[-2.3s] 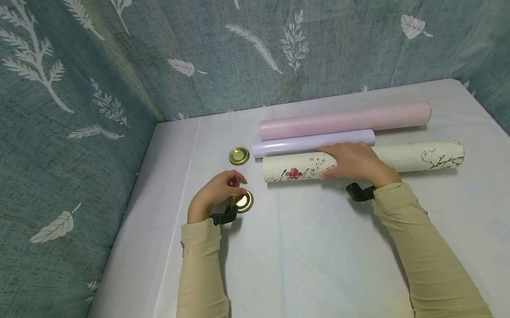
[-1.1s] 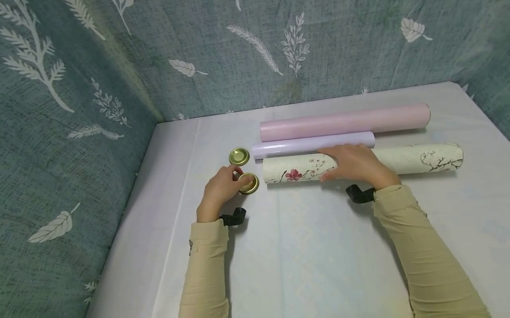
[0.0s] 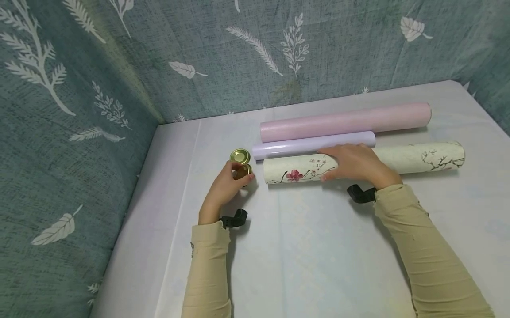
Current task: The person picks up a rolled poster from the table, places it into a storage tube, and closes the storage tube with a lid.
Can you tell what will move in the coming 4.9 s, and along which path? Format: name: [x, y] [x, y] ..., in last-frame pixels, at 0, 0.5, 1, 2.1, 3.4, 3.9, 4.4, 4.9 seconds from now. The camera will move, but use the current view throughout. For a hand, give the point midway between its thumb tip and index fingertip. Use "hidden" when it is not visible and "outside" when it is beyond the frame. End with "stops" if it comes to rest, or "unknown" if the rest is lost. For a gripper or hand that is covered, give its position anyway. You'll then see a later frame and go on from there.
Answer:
gold metal lid: [242, 171] [238, 172] [244, 176] [248, 171] [256, 174] [259, 175] stops
left hand: [241, 170] [239, 170] [239, 179] [244, 179] [253, 176] [257, 170] stops

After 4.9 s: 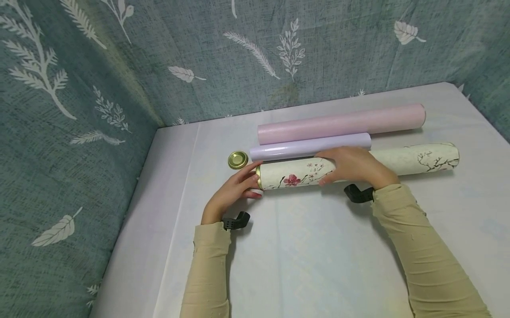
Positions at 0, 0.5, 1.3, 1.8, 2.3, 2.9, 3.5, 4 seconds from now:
left hand: [254, 170] [254, 170] [256, 171] [255, 171] [255, 172] [244, 161] [247, 159] [248, 165]
right hand: [309, 172] [308, 172] [309, 170] [308, 172] [310, 171] [315, 169] [302, 149] [309, 132]

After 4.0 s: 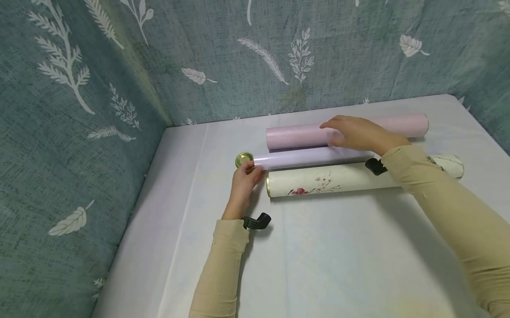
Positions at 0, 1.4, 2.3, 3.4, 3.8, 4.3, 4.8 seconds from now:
lavender rolled poster: [316, 157] [296, 156] [285, 160] [284, 161] [274, 163] [267, 162] [264, 162]
pink storage tube: [347, 132] [352, 127] [360, 136] [381, 141] stops
left hand: [255, 166] [232, 158] [226, 157] [231, 158] [225, 161] [219, 159] [224, 160]
right hand: [317, 136] [314, 130] [334, 138] [345, 144] stops

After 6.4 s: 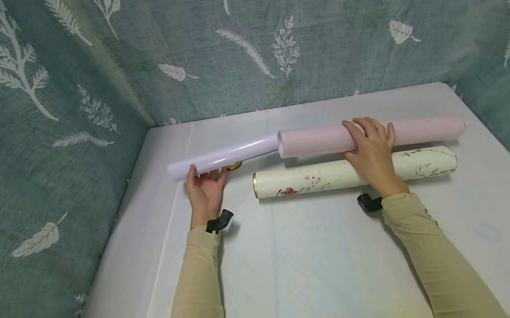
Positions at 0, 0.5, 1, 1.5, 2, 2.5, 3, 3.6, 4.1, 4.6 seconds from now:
lavender rolled poster: [231, 155] [222, 153] [222, 151] [223, 153] [224, 156] [226, 160] [234, 156] [244, 153] [246, 152] [248, 151]
left hand: [191, 164] [181, 167] [182, 167] [181, 167] [182, 167] [183, 165] [190, 163] [192, 162] [184, 163] [183, 162]

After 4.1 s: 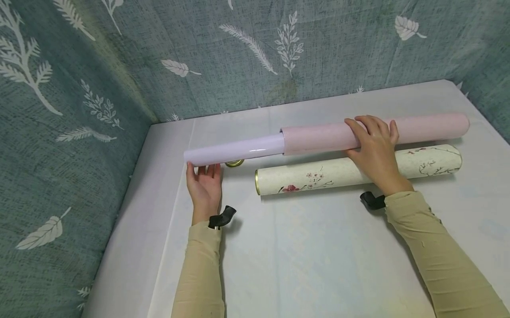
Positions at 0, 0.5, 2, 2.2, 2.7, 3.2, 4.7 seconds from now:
lavender rolled poster: [248, 148] [250, 148] [260, 146] [262, 146] [270, 144] [273, 144] [277, 144]
left hand: [187, 160] [186, 158] [198, 155] [199, 155] [207, 154] [210, 154] [219, 153]

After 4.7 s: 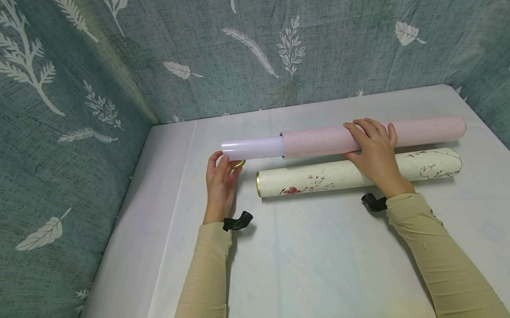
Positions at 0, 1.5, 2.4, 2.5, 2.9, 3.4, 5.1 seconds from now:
left hand: [220, 155] [229, 159] [234, 158] [234, 158] [237, 159] [241, 159] [252, 162]

